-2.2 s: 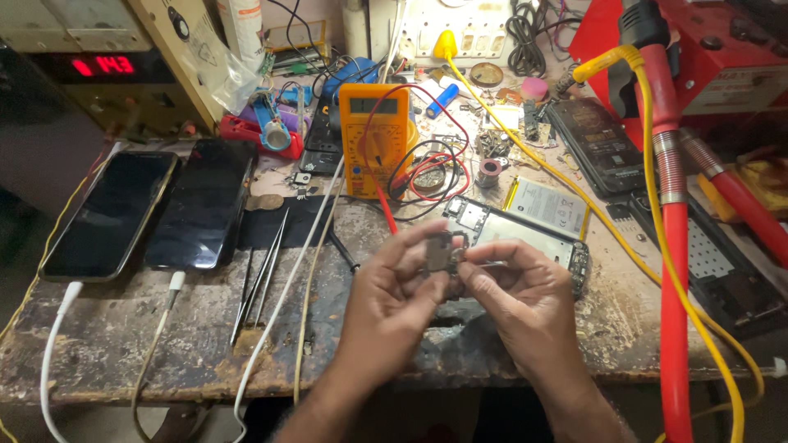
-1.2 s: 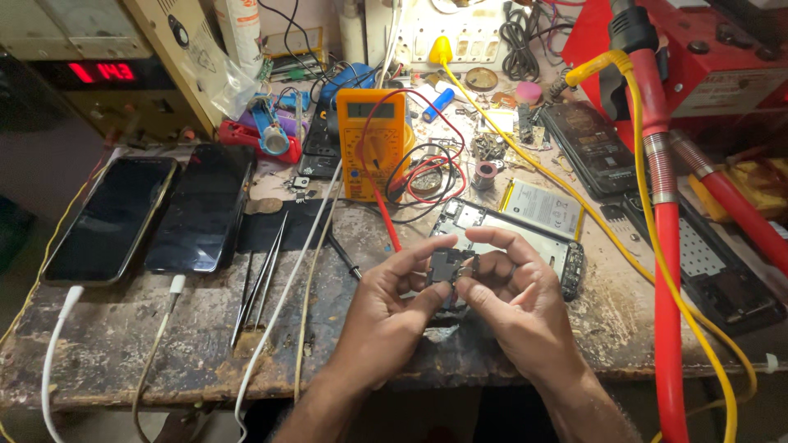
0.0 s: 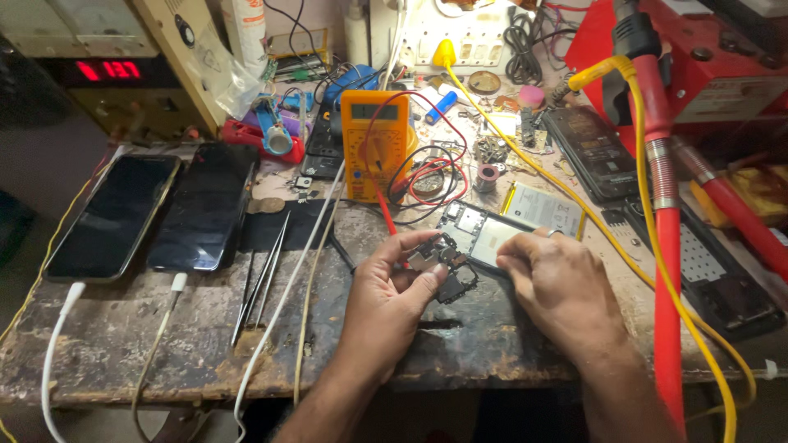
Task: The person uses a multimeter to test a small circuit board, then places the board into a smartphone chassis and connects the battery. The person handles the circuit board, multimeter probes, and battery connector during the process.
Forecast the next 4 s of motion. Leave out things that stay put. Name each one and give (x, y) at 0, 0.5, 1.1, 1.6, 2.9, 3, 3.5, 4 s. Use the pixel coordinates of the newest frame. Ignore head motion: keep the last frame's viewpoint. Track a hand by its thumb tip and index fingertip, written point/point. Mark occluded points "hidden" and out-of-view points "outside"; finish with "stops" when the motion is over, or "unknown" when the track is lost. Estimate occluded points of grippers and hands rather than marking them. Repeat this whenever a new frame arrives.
small circuit board: (443, 267) (459, 279) (457, 280) (452, 270) stops
tiny camera module: hidden hidden (484, 245) (459, 254) (448, 254) (448, 255) (450, 256) (453, 259)
left hand: (445, 272)/(440, 235) (461, 280)/(458, 245) (450, 274)/(451, 241) (442, 266)/(436, 248) (438, 264)/(457, 248) (438, 265)/(456, 249) (438, 260)/(459, 253) (440, 259)/(453, 260)
right hand: (503, 261)/(505, 259) (503, 246)/(497, 223) (499, 252)/(490, 232) (469, 258)/(475, 243) (455, 273)/(456, 252) stops

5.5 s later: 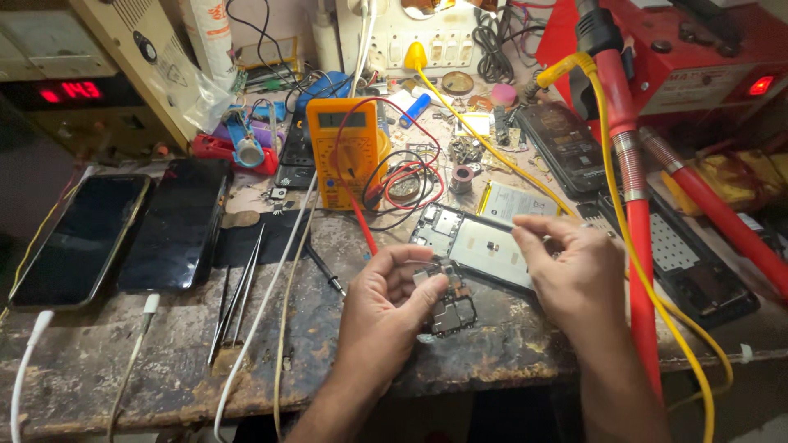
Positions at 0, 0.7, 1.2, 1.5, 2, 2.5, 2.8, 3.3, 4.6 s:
small circuit board: (447, 300) (452, 297) (446, 280) (422, 272) (425, 276) (426, 275) (426, 275) (435, 270) (439, 272)
tiny camera module: (492, 246) (469, 255) (450, 262) (424, 269) (425, 267) (428, 265) (428, 265) hidden hidden
left hand: (441, 280)/(431, 255) (440, 287)/(442, 260) (432, 289)/(427, 244) (430, 282)/(427, 245) (421, 274)/(432, 248) (417, 270)/(433, 253) (419, 270)/(435, 253) (426, 267)/(431, 263) (420, 271)/(431, 248)
right hand: (523, 237)/(527, 223) (492, 232)/(489, 217) (463, 269)/(467, 255) (437, 280)/(437, 261) (438, 275)/(441, 254) (437, 280)/(437, 258) (437, 280)/(438, 258) (438, 281)/(439, 262) (452, 281)/(463, 231)

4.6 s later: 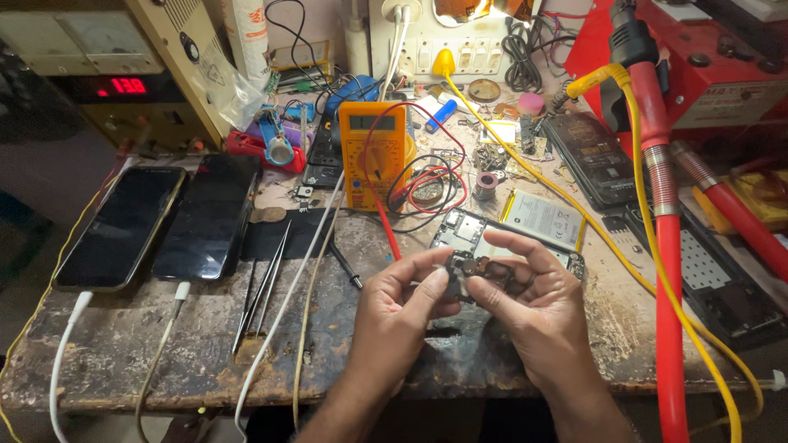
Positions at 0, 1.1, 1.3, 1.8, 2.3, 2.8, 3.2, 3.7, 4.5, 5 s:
small circuit board: (461, 276) (458, 274) (455, 272) (417, 261) (422, 265) (437, 266) (436, 290) stops
open smartphone chassis: (508, 252) (508, 252) (508, 252) (508, 254) (499, 283) (482, 288) (486, 309) (484, 309) stops
left hand: (443, 273)/(454, 252) (452, 282)/(447, 254) (450, 282)/(439, 238) (412, 267)/(396, 229) (419, 269)/(412, 224) (424, 263)/(419, 232) (421, 279)/(419, 256) (436, 288)/(426, 256) (411, 274)/(420, 230) (420, 298)/(421, 232)
right hand: (473, 286)/(486, 237) (476, 277)/(483, 237) (486, 268)/(484, 239) (498, 295)/(509, 272) (493, 272)/(494, 258) (457, 331)/(479, 247) (466, 353)/(457, 276) (467, 356)/(467, 264) (466, 354)/(467, 266) (458, 356)/(447, 277)

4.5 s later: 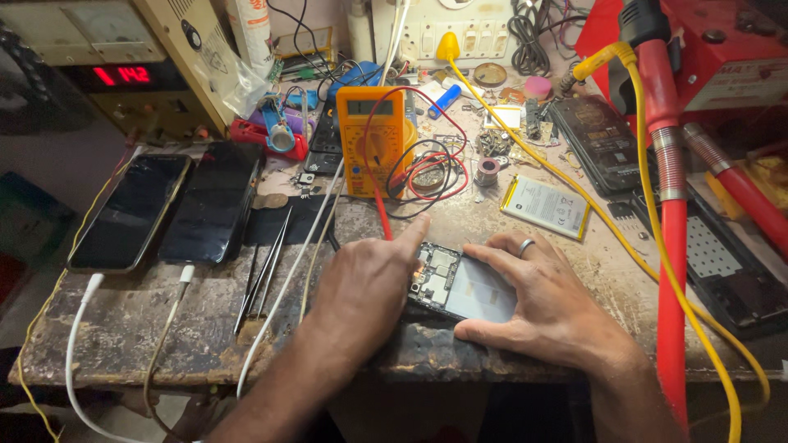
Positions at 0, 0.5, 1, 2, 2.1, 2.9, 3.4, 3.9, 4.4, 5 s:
small circuit board: (432, 276) (433, 276) (428, 276) (430, 268) (435, 264) (443, 262) (445, 258) (447, 257) (449, 259) (464, 269)
open smartphone chassis: (475, 290) (474, 294) (470, 294) (474, 286) (476, 291) (481, 320) (479, 325) (480, 324) (480, 324) (481, 333)
left hand: (409, 257)/(418, 214) (418, 282)/(419, 216) (402, 277)/(409, 261) (431, 298)/(423, 273) (441, 293)/(427, 258) (446, 300)/(447, 274) (441, 295)/(451, 253) (443, 293)/(457, 254) (444, 293)/(450, 253) (450, 291)/(469, 238)
right hand: (463, 336)/(465, 250) (453, 338)/(444, 261) (450, 330)/(443, 265) (465, 306)/(471, 242) (489, 273)/(489, 248) (487, 280)/(473, 262) (482, 284)/(471, 258) (480, 280)/(470, 254) (481, 278)/(469, 257) (482, 288)/(491, 269)

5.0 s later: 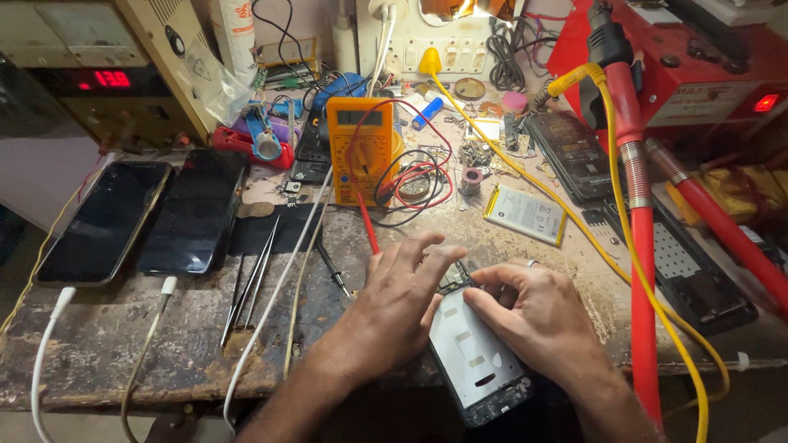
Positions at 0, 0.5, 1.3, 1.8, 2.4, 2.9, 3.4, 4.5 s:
small circuit board: (452, 277) (424, 254) (427, 259) (428, 257) (429, 254) (431, 252) (431, 253) (439, 265)
open smartphone chassis: (470, 340) (441, 316) (439, 319) (440, 316) (440, 313) (441, 309) (440, 308) (444, 313)
left hand: (440, 300)/(458, 247) (450, 266)/(419, 223) (457, 275)/(427, 233) (453, 275)/(431, 237) (456, 271)/(434, 234) (461, 271)/(436, 233) (465, 268)/(430, 234) (474, 281)/(437, 248)
right hand: (470, 296)/(477, 277) (469, 289)/(466, 269) (477, 289)/(472, 272) (480, 283)/(478, 268) (477, 284)/(473, 269) (480, 286)/(480, 266) (484, 289)/(484, 271) (488, 286)/(492, 276)

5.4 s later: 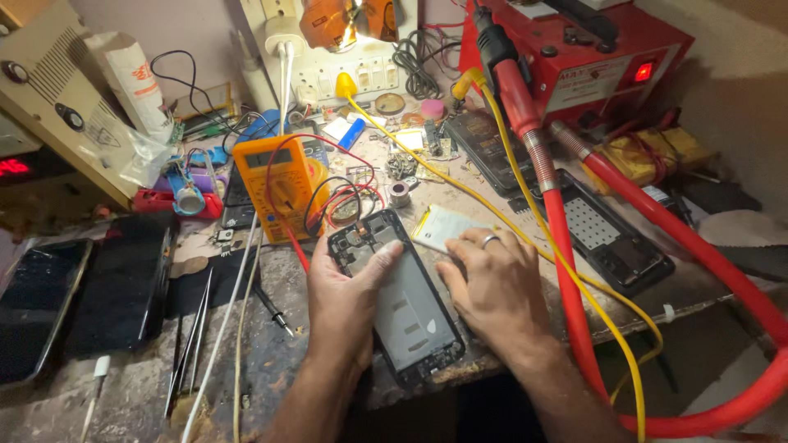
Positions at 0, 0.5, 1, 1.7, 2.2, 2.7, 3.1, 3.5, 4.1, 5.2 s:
small circuit board: (366, 244) (352, 232) (332, 250) (321, 257) (325, 258) (329, 257) (319, 258) stops
open smartphone chassis: (396, 299) (382, 285) (370, 294) (361, 299) (363, 305) (364, 307) (355, 307) (354, 306) (336, 315) (346, 318)
white phone battery with yellow edges: (448, 233) (457, 254) (383, 317) (364, 311) (367, 315) (363, 323) (355, 320) (354, 319) (330, 332) (340, 338)
left hand: (396, 246)/(371, 217) (393, 237)/(357, 217) (317, 261)/(318, 233) (311, 275)/(322, 260) (308, 280)/(320, 250) (292, 261)/(326, 264) (300, 272)/(321, 251) (333, 294)/(310, 245) (312, 286)/(275, 233) (331, 291)/(278, 224)
right hand: (440, 271)/(451, 247) (438, 273)/(473, 227) (387, 344)/(412, 301) (366, 346)/(389, 294) (370, 346)/(390, 299) (377, 345)/(388, 300) (362, 325)/(377, 293) (366, 255)/(361, 239) (354, 246)/(347, 225) (332, 256)/(349, 240)

